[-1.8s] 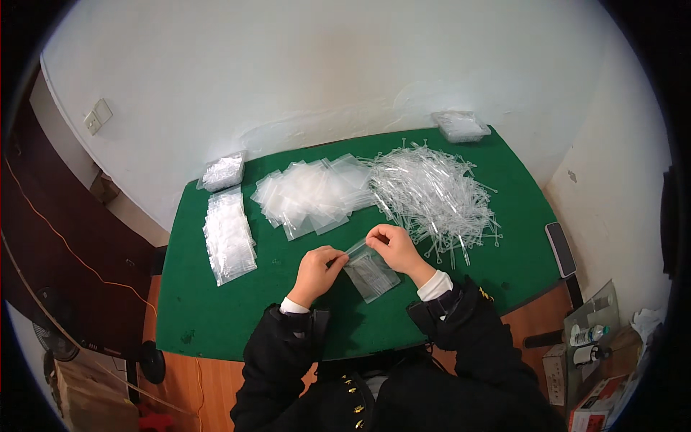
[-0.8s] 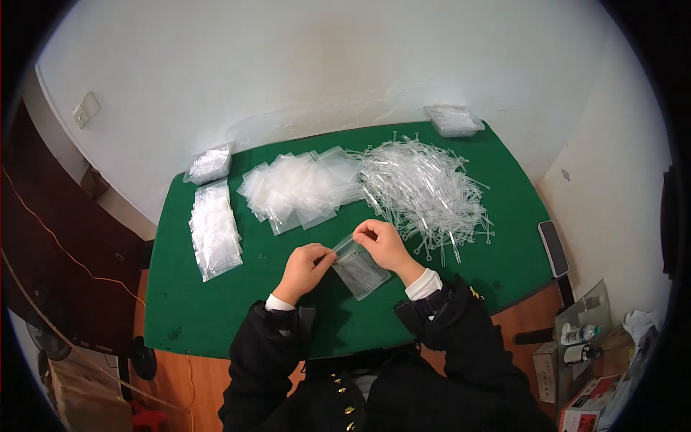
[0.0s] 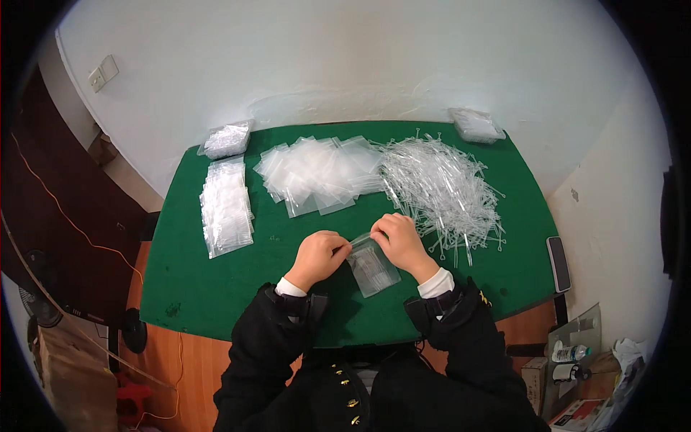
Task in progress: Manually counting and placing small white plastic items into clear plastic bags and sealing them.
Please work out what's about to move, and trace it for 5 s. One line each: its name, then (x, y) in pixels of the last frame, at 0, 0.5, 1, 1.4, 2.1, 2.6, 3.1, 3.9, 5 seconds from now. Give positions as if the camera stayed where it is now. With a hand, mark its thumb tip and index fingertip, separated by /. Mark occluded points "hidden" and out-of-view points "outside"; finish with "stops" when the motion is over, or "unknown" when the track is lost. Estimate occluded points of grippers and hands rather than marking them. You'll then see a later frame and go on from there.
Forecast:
clear zip bag filled with plastic ties: (373, 267) (367, 274) (382, 260) (380, 266) (356, 249) (368, 280) (367, 282) (375, 275) (364, 264)
left hand: (347, 248)/(343, 250) (354, 249)/(351, 247) (349, 260)/(351, 259) (353, 250)/(364, 236) (337, 233)/(336, 237) (357, 254)/(355, 259) (357, 250)/(355, 249) (354, 250)/(352, 249) (352, 245)/(346, 245)
right hand: (372, 234)/(375, 235) (365, 239)/(369, 238) (375, 226)/(376, 231) (370, 229)/(370, 235) (373, 241)/(374, 244) (367, 241)/(369, 241) (361, 245)/(363, 246) (362, 250)/(365, 246) (359, 241)/(360, 241)

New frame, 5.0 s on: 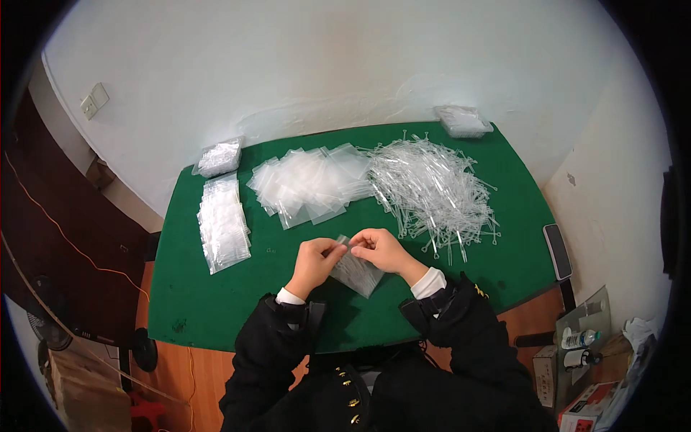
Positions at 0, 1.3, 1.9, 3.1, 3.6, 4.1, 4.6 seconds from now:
clear zip bag filled with plastic ties: (356, 270) (235, 268) (232, 279) stops
left hand: (346, 252)/(340, 252) (217, 263)/(216, 270) (196, 229)/(193, 238) (238, 46)/(245, 50) (425, 140)/(414, 156) (307, 145)/(309, 150) (490, 340)/(505, 322)
right hand: (352, 248)/(354, 247) (364, 222)/(371, 227) (258, 386)/(256, 362) (359, 319)/(370, 299) (344, 387)/(347, 356) (333, 332)/(341, 314) (468, 142)/(465, 153)

